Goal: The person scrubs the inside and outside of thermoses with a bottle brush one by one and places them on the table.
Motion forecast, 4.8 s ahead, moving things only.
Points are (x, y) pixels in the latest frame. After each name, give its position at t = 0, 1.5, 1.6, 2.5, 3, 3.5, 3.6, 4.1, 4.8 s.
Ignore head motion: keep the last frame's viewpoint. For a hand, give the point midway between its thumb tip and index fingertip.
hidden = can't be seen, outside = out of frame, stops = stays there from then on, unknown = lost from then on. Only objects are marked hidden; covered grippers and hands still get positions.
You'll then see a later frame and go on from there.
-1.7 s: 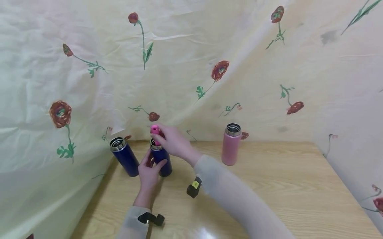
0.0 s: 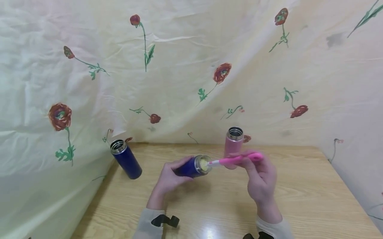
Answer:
tall blue thermos: (190, 167) (190, 172) (192, 173) (197, 167) (193, 166) (191, 169) (191, 170) (189, 176) (188, 170)
pink-handled bottle brush with yellow sponge head: (218, 162) (221, 169) (217, 172) (211, 163) (225, 160) (233, 163) (235, 163) (235, 177) (218, 166)
left hand: (199, 168) (199, 172) (201, 174) (204, 168) (201, 167) (200, 170) (200, 171) (199, 176) (195, 170)
right hand: (248, 157) (251, 170) (245, 172) (235, 151) (257, 147) (272, 154) (275, 156) (280, 180) (249, 164)

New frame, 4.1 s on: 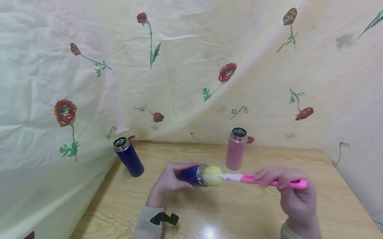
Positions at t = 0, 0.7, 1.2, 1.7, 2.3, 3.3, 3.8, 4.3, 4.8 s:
tall blue thermos: (191, 175) (190, 169) (199, 169) (196, 167) (191, 169) (187, 172) (188, 167) stops
pink-handled bottle brush with yellow sponge head: (239, 178) (222, 167) (212, 167) (223, 163) (235, 163) (230, 172) (221, 164) (207, 166) (210, 165)
left hand: (201, 176) (198, 170) (207, 171) (205, 168) (201, 170) (196, 173) (197, 168) stops
right hand: (285, 183) (253, 166) (229, 159) (252, 154) (275, 155) (272, 178) (250, 157) (223, 165) (238, 161)

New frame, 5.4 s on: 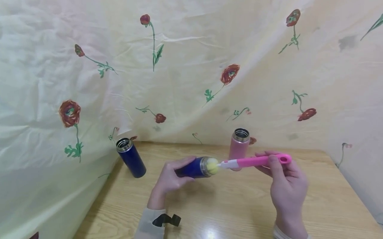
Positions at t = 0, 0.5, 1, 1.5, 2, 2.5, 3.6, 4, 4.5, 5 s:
tall blue thermos: (192, 168) (192, 166) (188, 164) (195, 171) (195, 173) (195, 172) (191, 166) (191, 162) stops
pink-handled bottle brush with yellow sponge head: (235, 163) (245, 161) (274, 158) (260, 158) (254, 159) (255, 156) (255, 154) (253, 155) (251, 159) (252, 165)
left hand: (201, 170) (199, 168) (195, 166) (202, 171) (202, 172) (202, 172) (198, 167) (197, 163) stops
right hand: (273, 154) (289, 150) (328, 154) (312, 150) (301, 149) (301, 148) (299, 149) (296, 150) (291, 152) (291, 154)

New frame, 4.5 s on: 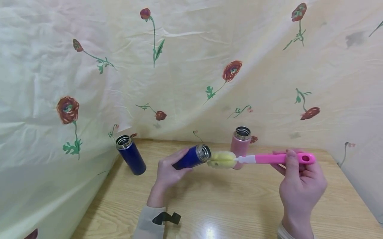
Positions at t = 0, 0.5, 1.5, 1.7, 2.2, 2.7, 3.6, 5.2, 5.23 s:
tall blue thermos: (190, 158) (192, 160) (194, 165) (193, 166) (196, 167) (193, 163) (191, 159) (197, 165) (197, 165)
pink-handled bottle brush with yellow sponge head: (253, 159) (253, 165) (255, 166) (256, 163) (257, 155) (258, 152) (257, 156) (273, 153) (274, 153)
left hand: (197, 160) (198, 162) (201, 166) (202, 167) (202, 168) (200, 166) (197, 161) (205, 159) (205, 159)
right hand: (294, 152) (294, 154) (306, 156) (308, 154) (309, 153) (308, 152) (303, 152) (328, 150) (328, 150)

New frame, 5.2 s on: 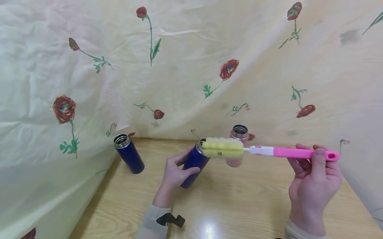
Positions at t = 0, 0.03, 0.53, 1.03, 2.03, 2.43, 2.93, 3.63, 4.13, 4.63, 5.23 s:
tall blue thermos: (194, 164) (195, 164) (204, 168) (208, 171) (207, 171) (204, 168) (201, 163) (204, 164) (210, 173) stops
pink-handled bottle brush with yellow sponge head: (269, 151) (271, 151) (280, 149) (266, 152) (257, 156) (253, 160) (246, 172) (247, 169) (260, 154) stops
left hand: (203, 158) (203, 158) (208, 156) (212, 158) (210, 155) (206, 153) (203, 151) (205, 153) (213, 158) (219, 161) (215, 157)
right hand: (323, 148) (323, 147) (328, 152) (307, 154) (294, 154) (288, 154) (276, 157) (279, 156) (298, 153) (303, 154) (298, 153)

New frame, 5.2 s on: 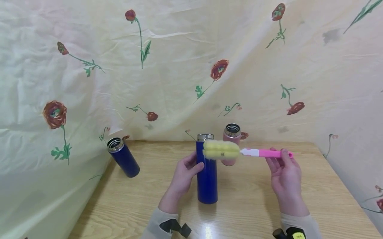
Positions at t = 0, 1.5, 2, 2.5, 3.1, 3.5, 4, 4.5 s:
tall blue thermos: (206, 171) (205, 171) (206, 171) (206, 172) (203, 168) (199, 163) (200, 164) (205, 169)
pink-handled bottle brush with yellow sponge head: (254, 153) (252, 156) (255, 152) (253, 153) (251, 155) (243, 169) (243, 172) (254, 155)
left hand: (209, 156) (208, 157) (212, 158) (213, 160) (205, 154) (202, 152) (202, 152) (208, 156)

